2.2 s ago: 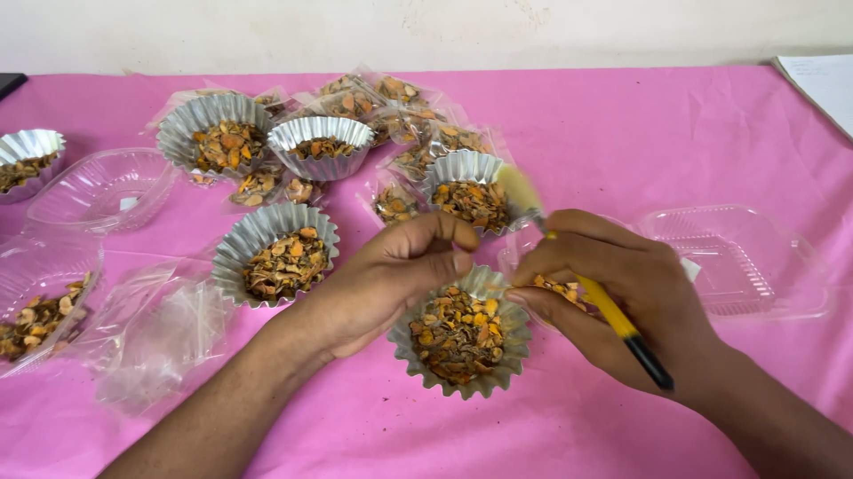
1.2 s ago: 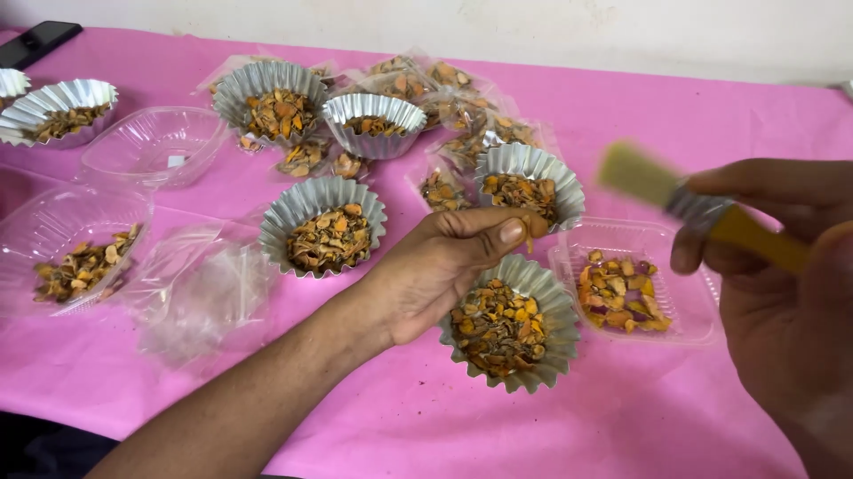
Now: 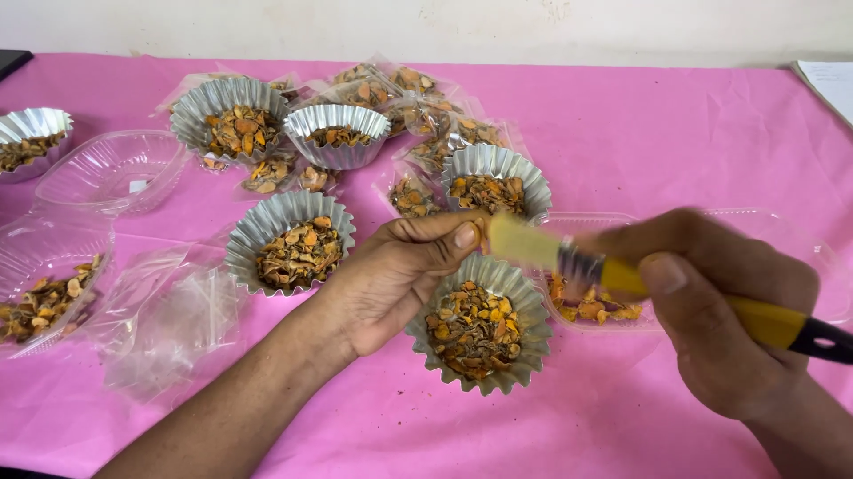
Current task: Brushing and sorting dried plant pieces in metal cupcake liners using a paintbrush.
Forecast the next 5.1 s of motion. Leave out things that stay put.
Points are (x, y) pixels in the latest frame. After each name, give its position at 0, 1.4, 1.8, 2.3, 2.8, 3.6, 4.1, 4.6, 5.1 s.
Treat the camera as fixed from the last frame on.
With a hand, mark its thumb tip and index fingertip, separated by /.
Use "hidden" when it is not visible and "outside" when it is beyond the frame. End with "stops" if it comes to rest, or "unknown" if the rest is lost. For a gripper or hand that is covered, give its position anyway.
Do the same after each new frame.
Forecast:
yellow-handled paintbrush: (653, 285) (579, 290) (571, 279) (672, 271) (663, 283) (580, 265) (670, 232) (602, 268) (583, 283)
dried orange plant slice: (485, 237) (514, 284) (504, 262) (498, 248) (492, 235) (519, 260) hidden hidden hidden
left hand: (471, 241)/(488, 215) (500, 286)/(564, 285) (495, 261)/(525, 277) (494, 252)/(522, 246) (482, 232)/(450, 269) (507, 270)/(536, 270) (495, 339)/(480, 343) (453, 319)/(469, 333) (462, 323)/(482, 328)
right hand: (657, 258)/(601, 246) (515, 312)/(517, 238) (508, 286)/(522, 227) (631, 265)/(603, 232) (625, 265)/(610, 229) (523, 272)/(512, 245) (626, 243)/(613, 229) (575, 276)/(551, 258) (553, 288)/(534, 278)

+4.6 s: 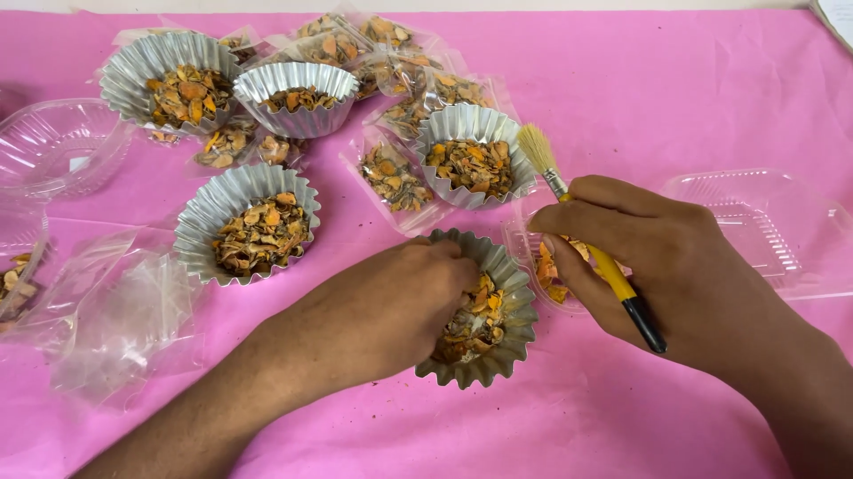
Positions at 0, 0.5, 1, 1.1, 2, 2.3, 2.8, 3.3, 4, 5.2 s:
yellow-handled paintbrush: (593, 243) (571, 263) (553, 271) (541, 273) (561, 270) (566, 269) (667, 232) (637, 284) (657, 242) (568, 254)
dried orange plant slice: hidden hidden (486, 250) (479, 248) (484, 263) (485, 259) (474, 240) (458, 215) (464, 221) (488, 258)
left hand: (429, 302)/(447, 317) (439, 305)/(462, 309) (485, 267)/(494, 273) (481, 269)/(493, 268) (466, 254)/(495, 254) (474, 262)/(522, 257) (468, 245)/(491, 241) (460, 223)/(485, 212) (459, 220)/(482, 215) (476, 255)/(473, 283)
right hand: (562, 253)/(535, 233) (536, 269)/(514, 258) (495, 317)/(481, 255) (479, 317)/(480, 261) (490, 291)/(487, 249) (488, 285)/(487, 235) (608, 226)/(605, 136) (578, 275)/(559, 259) (616, 235)/(614, 200) (496, 285)/(487, 234)

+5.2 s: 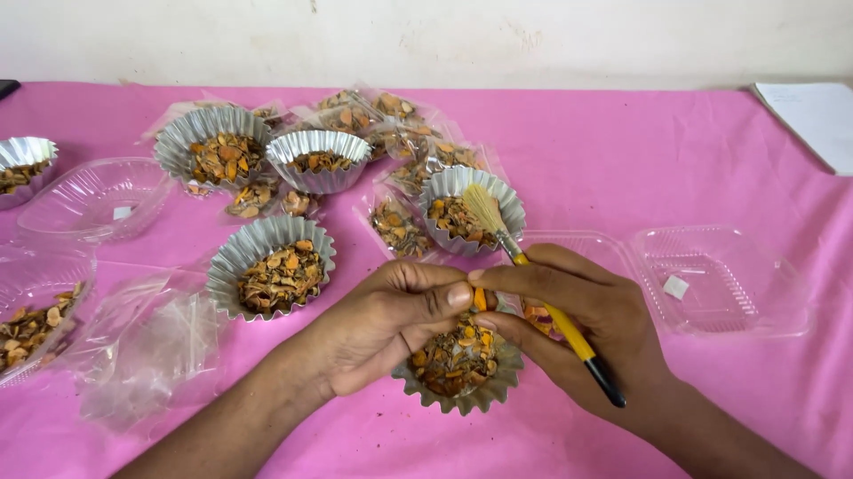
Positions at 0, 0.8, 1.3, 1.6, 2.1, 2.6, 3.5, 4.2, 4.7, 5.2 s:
yellow-handled paintbrush: (544, 295) (582, 306) (550, 320) (562, 317) (534, 280) (619, 252) (576, 265) (538, 291) (556, 294) (599, 329)
dried orange plant slice: (480, 298) (451, 260) (447, 253) (444, 249) (486, 289) hidden hidden hidden hidden hidden
dried brownish plant slice: hidden hidden hidden hidden hidden hidden hidden (477, 305) (476, 290) (459, 267)
left hand: (470, 296)/(468, 320) (448, 264)/(472, 257) (441, 261)/(466, 261) (439, 254)/(458, 249) (478, 292)/(514, 298) (459, 320)/(469, 333) (452, 324)/(437, 349) (473, 303)/(484, 329) (469, 296)/(492, 296) (456, 265)/(481, 271)
right hand: (487, 321)/(479, 278) (575, 281)/(535, 274) (545, 301)/(505, 294) (562, 300)/(519, 301) (492, 301)/(473, 265) (576, 270)/(581, 279) (543, 274)/(534, 271) (493, 319)/(492, 313) (515, 306)/(509, 296) (618, 303)/(563, 302)

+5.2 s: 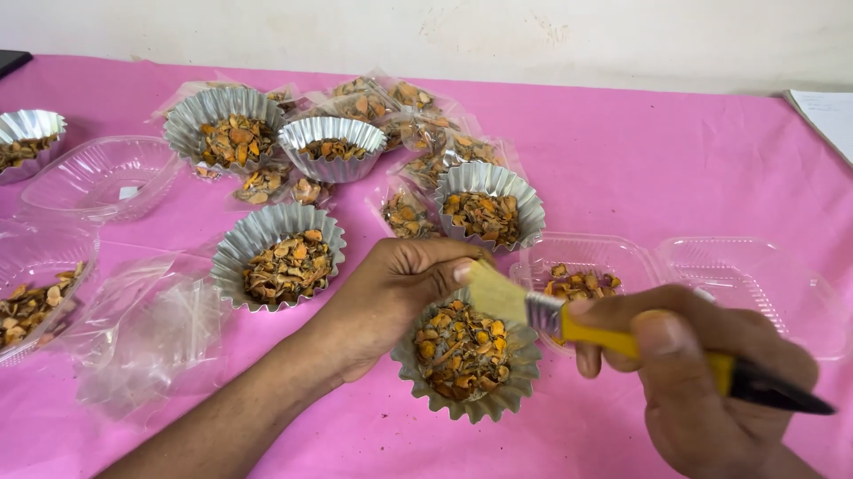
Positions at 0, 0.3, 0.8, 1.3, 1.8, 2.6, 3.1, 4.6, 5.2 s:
yellow-handled paintbrush: (633, 343) (616, 338) (662, 302) (663, 329) (652, 340) (548, 288) (545, 292) (595, 275) (591, 445)
dried brownish plant slice: (477, 267) (480, 272) (485, 279) (483, 269) (489, 273) (495, 293) (494, 292) hidden hidden
left hand: (474, 265)/(499, 272) (475, 273)/(501, 279) (481, 281)/(506, 282) (477, 269)/(501, 275) (485, 273)/(510, 291) (485, 285)/(493, 314) (487, 288)/(524, 293) (446, 299)/(476, 243) (434, 351)/(464, 341)
right hand: (658, 317)/(591, 311) (617, 304)/(562, 307) (765, 302)/(643, 280) (751, 327)/(639, 315) (726, 306)/(659, 339) (513, 315)/(504, 273) (497, 318)/(508, 272) (559, 276)/(549, 264) (665, 203)/(690, 222)

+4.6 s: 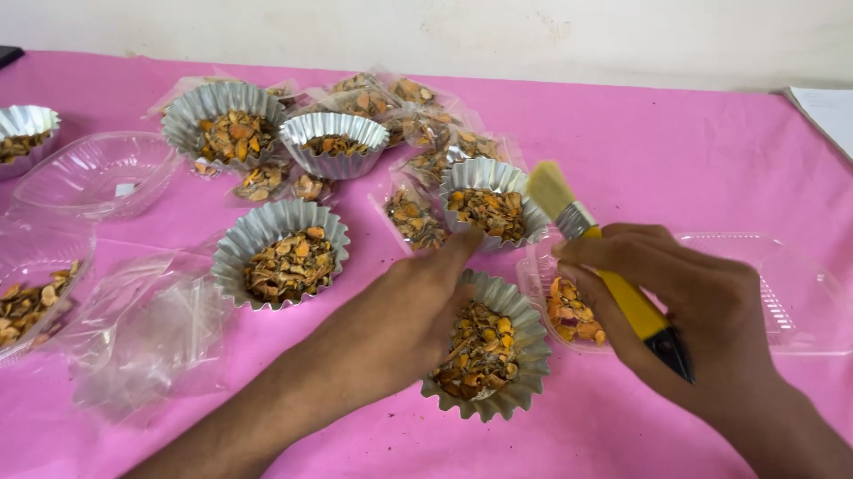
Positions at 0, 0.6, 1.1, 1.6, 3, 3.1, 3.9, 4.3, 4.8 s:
yellow-handled paintbrush: (610, 273) (601, 446) (604, 360) (608, 230) (622, 288) (619, 287) (665, 242) (675, 296) (713, 286)
dried orange plant slice: hidden hidden hidden hidden (533, 286) (533, 293) (519, 252) (517, 248) (515, 242)
left hand: (456, 298)/(486, 241) (443, 351)/(473, 340) (439, 360)/(466, 342) (500, 377)/(521, 390) (519, 283)/(518, 291) (517, 290)/(536, 289) (504, 256)/(518, 246) (498, 240)/(521, 239) (507, 244)/(519, 249)
right hand: (573, 274)/(563, 262) (677, 201)/(700, 220) (652, 230)/(648, 225) (563, 220)/(540, 217) (533, 306)/(541, 278) (531, 316)/(540, 281) (643, 247)/(648, 177) (662, 310)/(641, 271) (723, 280)/(712, 252)

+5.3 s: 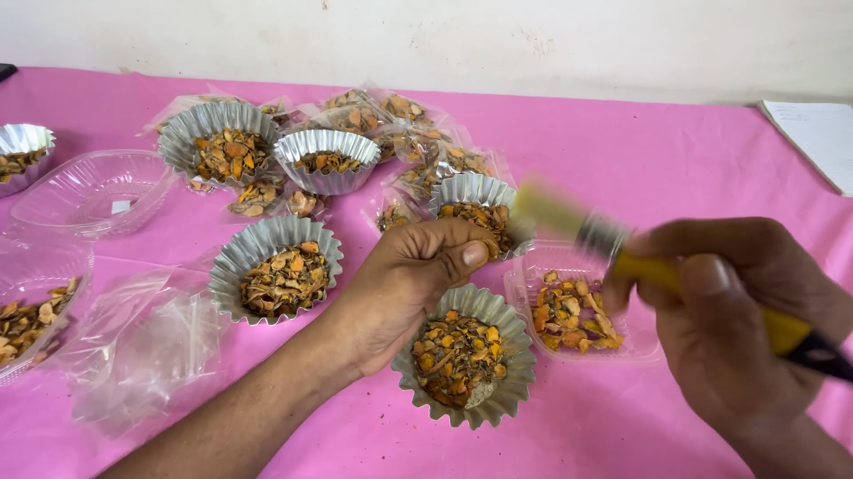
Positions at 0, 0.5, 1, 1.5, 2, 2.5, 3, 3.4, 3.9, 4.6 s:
yellow-handled paintbrush: (680, 279) (571, 278) (588, 270) (639, 281) (645, 319) (708, 255) (592, 275) (634, 243) (578, 275) (598, 272)
dried orange plant slice: (490, 247) (516, 275) (522, 281) (501, 265) (494, 267) (499, 262) (521, 296) hidden hidden hidden
left hand: (484, 249)/(467, 275) (509, 265)/(516, 295) (514, 292)/(506, 316) (494, 271)/(489, 295) (489, 271)/(500, 271) (493, 276)/(494, 277) (518, 299)/(516, 319) (491, 335)/(476, 356) (466, 348)/(475, 350) (503, 274)/(523, 278)
right hand: (699, 272)/(662, 252) (518, 284)/(524, 270) (536, 275)/(531, 287) (592, 275)/(600, 214) (608, 309)/(585, 294) (667, 245)/(650, 237) (531, 300)/(535, 301) (575, 268)/(610, 281) (530, 298)/(554, 315) (530, 292)/(540, 287)

